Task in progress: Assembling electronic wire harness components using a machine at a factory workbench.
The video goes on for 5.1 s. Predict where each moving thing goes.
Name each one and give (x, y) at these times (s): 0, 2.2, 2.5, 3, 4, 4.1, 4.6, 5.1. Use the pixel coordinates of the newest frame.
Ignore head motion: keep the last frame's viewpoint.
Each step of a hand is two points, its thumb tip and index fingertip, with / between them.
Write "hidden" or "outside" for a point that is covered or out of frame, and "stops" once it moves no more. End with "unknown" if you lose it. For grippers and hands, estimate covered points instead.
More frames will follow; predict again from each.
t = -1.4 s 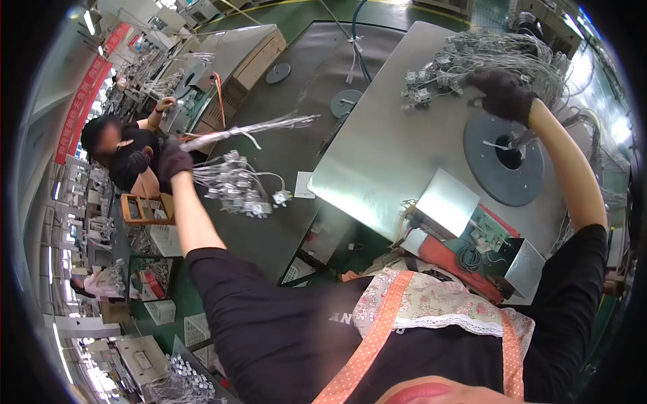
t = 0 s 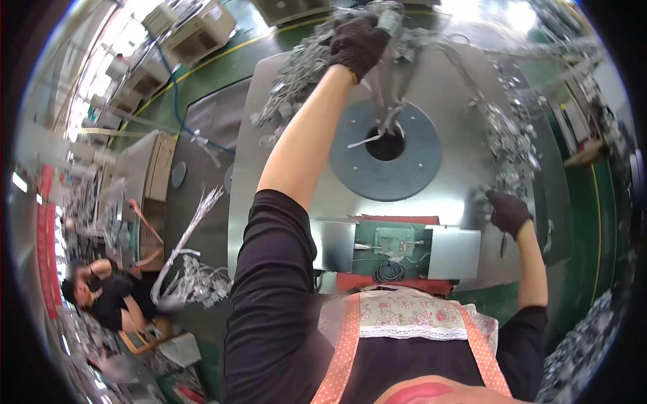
large bunch of thermostats with long tubes: (495, 116) (417, 87) (431, 76) (467, 102) (493, 162) stops
metal thermostat with capillary tube: hidden hidden hidden hidden (425, 218) (427, 223) (423, 237) (393, 238)
left hand: (400, 19)/(383, 29) (336, 30)/(341, 17) (374, 61)/(358, 43) (418, 61)/(410, 51) (404, 54)/(393, 21) (409, 88)/(406, 46) (341, 200)/(337, 185) (338, 209)/(335, 196)
right hand: (492, 213)/(489, 193) (361, 78)/(369, 66) (421, 107)/(421, 68) (491, 191)/(487, 179) (441, 208)/(417, 192) (445, 207)/(417, 190) (426, 259)/(414, 203) (408, 246)/(398, 232)

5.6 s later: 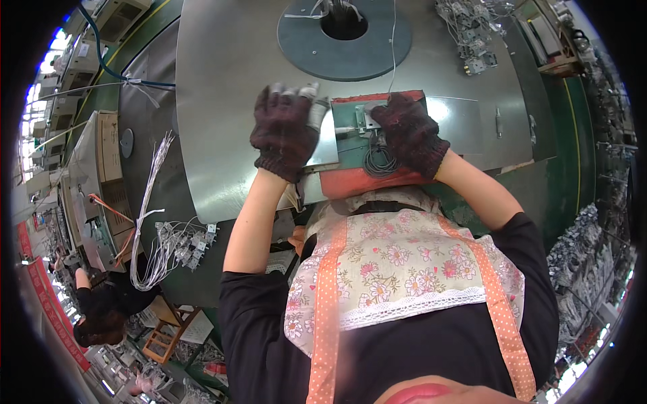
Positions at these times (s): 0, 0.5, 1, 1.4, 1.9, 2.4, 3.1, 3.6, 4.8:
metal thermostat with capillary tube: hidden hidden hidden (499, 92) (547, 120) (470, 97) (480, 102) (511, 119) (524, 122)
left hand: (319, 102)/(309, 85) (377, 131)/(381, 111) (376, 133)/(367, 105) (374, 133)/(367, 103) (373, 132)/(369, 102) (369, 133)/(368, 101) (367, 132)/(365, 101) (368, 131)/(366, 101) (386, 120)/(379, 106)
right hand: (384, 130)/(375, 116) (378, 143)/(371, 101) (460, 75)/(468, 57) (505, 90)/(498, 79) (578, 132)/(552, 90) (481, 88)/(451, 77) (487, 105)/(469, 83) (537, 145)/(495, 86) (534, 125)/(515, 97)

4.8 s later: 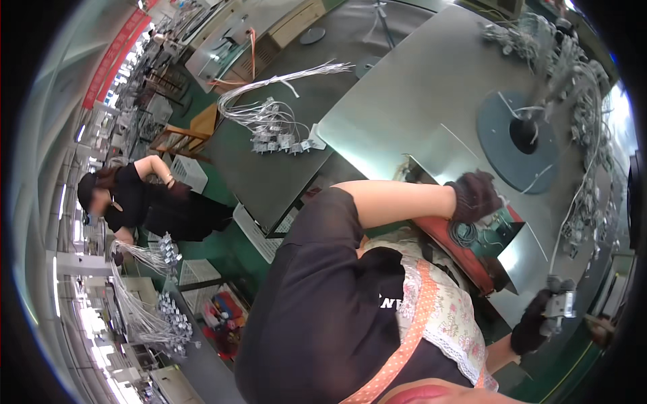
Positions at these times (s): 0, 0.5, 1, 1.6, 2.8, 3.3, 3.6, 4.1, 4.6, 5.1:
metal thermostat with capillary tube: hidden hidden (467, 137) (473, 152) stops
metal thermostat with capillary tube: (559, 303) (533, 238) (481, 204) hidden hidden hidden hidden hidden hidden hidden
metal thermostat with capillary tube: hidden hidden hidden hidden (572, 283) (552, 268) (577, 281) (557, 237) (566, 240) (511, 227)
left hand: (488, 213)/(493, 201) (494, 180)/(505, 170) (468, 137)/(471, 129) (470, 210)/(482, 200) (475, 212)/(488, 191) (478, 211)/(491, 195) (477, 213)/(491, 193) (474, 209)/(489, 189) (471, 212)/(486, 190) (482, 205)/(484, 201)
right hand: (563, 311)/(569, 282) (524, 251)/(534, 233) (488, 220)/(489, 205) (468, 218)/(487, 187) (563, 282)/(582, 268) (558, 270)/(554, 256) (579, 297)/(577, 265) (566, 256)/(565, 213) (561, 267)/(567, 227) (502, 239)/(515, 217)

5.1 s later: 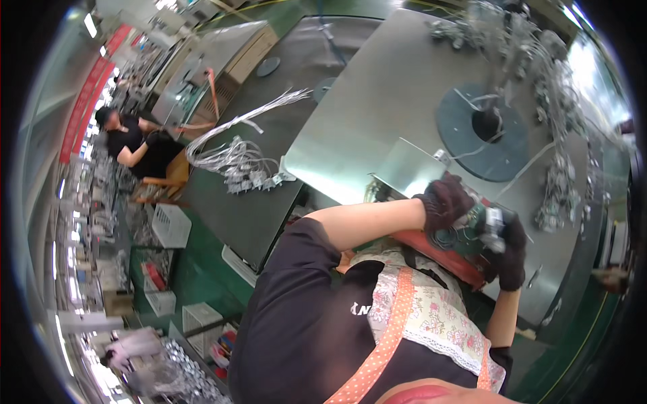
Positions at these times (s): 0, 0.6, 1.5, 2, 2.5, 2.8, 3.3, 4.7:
metal thermostat with capillary tube: (492, 224) (498, 219) hidden hidden hidden hidden hidden (464, 215)
metal thermostat with capillary tube: hidden hidden hidden hidden (557, 244) (603, 230) hidden hidden
small slim metal tool: (534, 277) (534, 277) (534, 277) (534, 277) (534, 277) (534, 277) (534, 277) (524, 253)
left hand: (461, 208)/(463, 203) (477, 196)/(481, 184) (451, 207)/(461, 200) (457, 217)/(465, 194) (455, 215)/(464, 192) (455, 215)/(466, 193) (455, 215)/(465, 192) (473, 231)/(482, 206)
right hand: (486, 238)/(495, 213) (495, 230)/(501, 208) (450, 221)/(471, 187) (545, 238)/(553, 221) (556, 254)/(565, 239) (589, 231)/(598, 222) (560, 218)/(571, 203) (535, 271)/(539, 253)

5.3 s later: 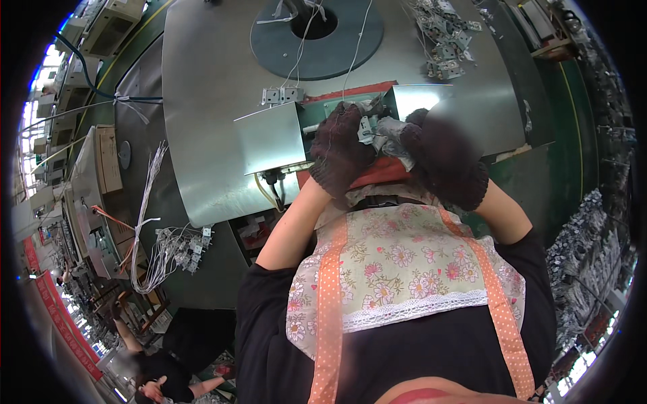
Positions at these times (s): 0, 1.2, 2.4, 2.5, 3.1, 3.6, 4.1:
metal thermostat with capillary tube: (366, 129) (366, 128) (364, 127) (367, 125) (364, 128) (358, 124) (328, 113)
left hand: (384, 138)/(370, 112) (384, 143)/(371, 108) (377, 141)/(370, 115) (377, 139)/(369, 110) (375, 137)/(367, 111) (374, 127)/(364, 103) (315, 154)/(311, 111)
right hand: (411, 159)/(395, 131) (391, 170)/(385, 133) (379, 158)/(372, 113) (388, 147)/(385, 112) (386, 147)/(380, 106) (415, 108)/(418, 81) (490, 92)/(493, 80)

